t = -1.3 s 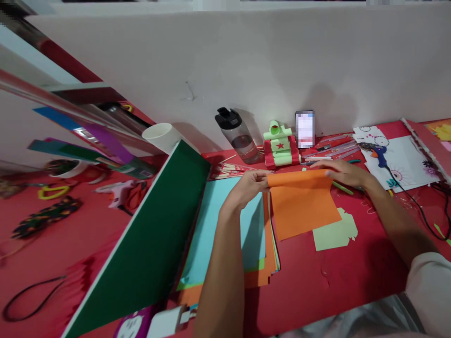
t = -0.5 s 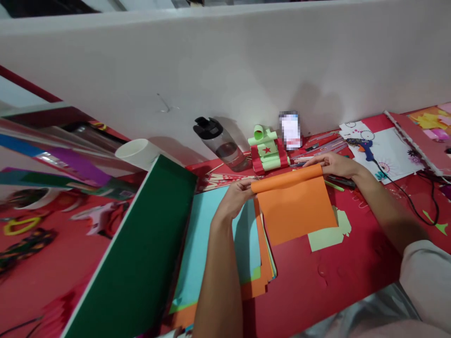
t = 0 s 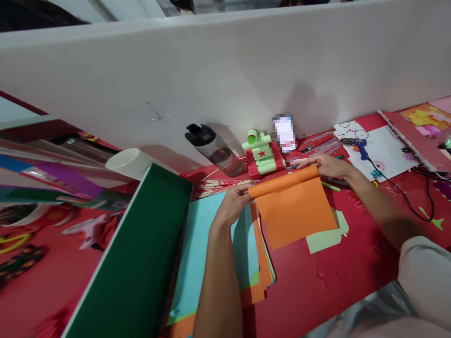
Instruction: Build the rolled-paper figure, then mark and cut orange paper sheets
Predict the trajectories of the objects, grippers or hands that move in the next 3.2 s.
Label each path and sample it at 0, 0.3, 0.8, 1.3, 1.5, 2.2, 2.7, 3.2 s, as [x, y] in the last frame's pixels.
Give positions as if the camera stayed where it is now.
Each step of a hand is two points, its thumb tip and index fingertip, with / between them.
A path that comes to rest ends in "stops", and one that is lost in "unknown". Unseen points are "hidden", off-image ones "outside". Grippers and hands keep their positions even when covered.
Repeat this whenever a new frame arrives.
orange paper sheet: [292, 205] [294, 210] [297, 212] [299, 211] [299, 213] [302, 211] [310, 213] [311, 219]
left hand: [263, 194]/[261, 192] [265, 194]/[262, 194] [264, 193]/[264, 192] [269, 193]/[272, 193] [272, 200]/[276, 199] [260, 205]/[276, 201] [270, 207]/[286, 199] [276, 206]/[285, 200]
right hand: [304, 176]/[295, 173] [302, 183]/[297, 185] [303, 180]/[294, 177] [305, 180]/[298, 177] [308, 182]/[299, 177] [310, 184]/[300, 179] [313, 179]/[305, 173] [311, 184]/[302, 182]

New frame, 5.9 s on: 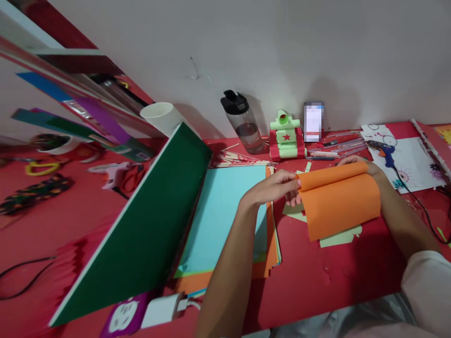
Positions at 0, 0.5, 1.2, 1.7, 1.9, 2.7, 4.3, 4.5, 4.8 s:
orange paper sheet: [338, 199] [339, 204] [336, 202] [322, 144] [323, 140] [332, 139] [330, 199] [329, 200] [326, 199]
left hand: [311, 186]/[298, 199] [307, 181]/[296, 196] [293, 202]/[293, 205] [297, 172]/[297, 172] [300, 172]/[302, 171] [310, 168]/[308, 172] [294, 199]/[295, 202] [291, 192]/[288, 193] [293, 196]/[283, 194]

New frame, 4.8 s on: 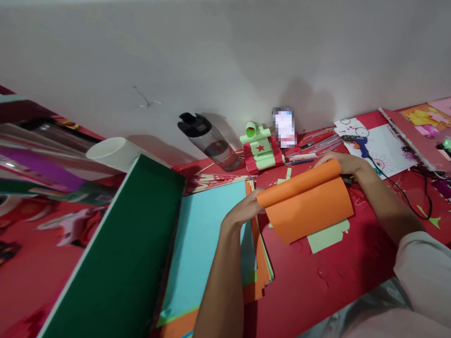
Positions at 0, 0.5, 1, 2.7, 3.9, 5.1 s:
orange paper sheet: [307, 202] [308, 204] [304, 200] [297, 141] [272, 129] [267, 123]
left hand: [273, 206]/[263, 207] [275, 207]/[263, 208] [272, 203]/[265, 203] [257, 189]/[256, 191] [264, 174]/[260, 182] [264, 171]/[259, 183]
right hand: [322, 178]/[319, 181] [319, 178]/[313, 178] [314, 179]/[307, 179] [322, 140]/[315, 158] [358, 185]/[349, 181] [352, 188]/[342, 180]

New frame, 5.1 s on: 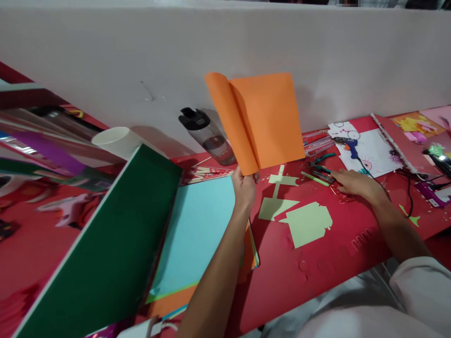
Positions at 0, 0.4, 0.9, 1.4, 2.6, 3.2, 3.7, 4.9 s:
orange paper sheet: [260, 121] [253, 115] [277, 128] [291, 144] [276, 146] [291, 153] [301, 183] [298, 193]
left hand: [256, 166]/[250, 176] [251, 163]/[246, 174] [262, 172]/[261, 179] [269, 179]/[268, 183] [266, 179]/[263, 189] [271, 184]/[268, 192] [271, 197]/[266, 200] [260, 202]/[265, 203]
right hand: [341, 187]/[332, 180] [311, 178]/[306, 175] [301, 181]/[297, 180] [294, 190]/[294, 189] [306, 178]/[306, 179] [318, 183]/[306, 169] [326, 210]/[322, 223] [308, 163]/[306, 164]

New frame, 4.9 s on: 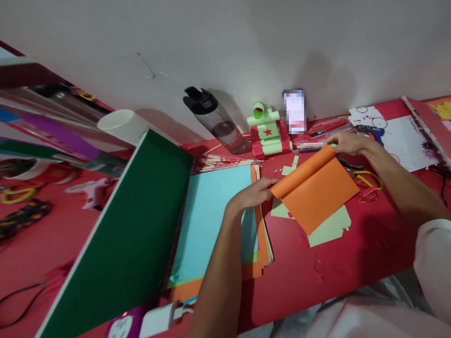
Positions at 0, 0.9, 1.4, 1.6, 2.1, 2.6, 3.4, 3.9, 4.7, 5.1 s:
orange paper sheet: [315, 189] [311, 183] [311, 185] [312, 185] [313, 185] [313, 183] [313, 184] [313, 184] [312, 182] [301, 174]
light green pen: hidden hidden hidden [301, 182] [303, 194] [298, 188] [294, 190] [296, 187] [303, 180] [315, 164]
left hand: [275, 196]/[280, 197] [274, 188]/[275, 184] [274, 189]/[277, 185] [275, 189]/[277, 185] [275, 189]/[277, 185] [273, 188]/[278, 184] [275, 186]/[279, 183] [275, 186]/[280, 183] [273, 183]/[279, 173] [261, 165]/[261, 162]
right hand: [327, 155]/[324, 156] [320, 151]/[318, 151] [315, 161]/[311, 164] [304, 194]/[296, 198] [294, 203]/[289, 203] [288, 194]/[288, 193] [288, 193]/[283, 192] [290, 192]/[285, 190] [292, 185]/[295, 185] [305, 162]/[301, 162]

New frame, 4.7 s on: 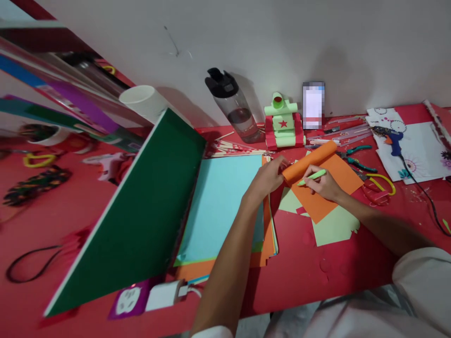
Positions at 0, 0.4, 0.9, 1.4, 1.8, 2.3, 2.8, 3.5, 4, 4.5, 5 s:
orange paper sheet: [322, 179] [313, 170] [316, 175] [317, 188] [296, 175] stops
light green pen: [314, 177] [329, 162] [346, 143] [340, 146] [325, 163] [317, 181] [316, 182] [317, 181] [322, 187] stops
left hand: [282, 176]/[290, 167] [274, 157]/[274, 154] [270, 165]/[262, 159] [278, 178]/[271, 176] [257, 171]/[256, 169] [258, 167]/[256, 160] [287, 190]/[280, 187] stops
right hand: [302, 180]/[305, 181] [319, 158]/[314, 158] [337, 156]/[347, 151] [333, 156]/[336, 154] [318, 167]/[308, 171] [307, 189]/[311, 190] [307, 189]/[311, 191] [307, 190]/[310, 190] [313, 191]/[314, 192] stops

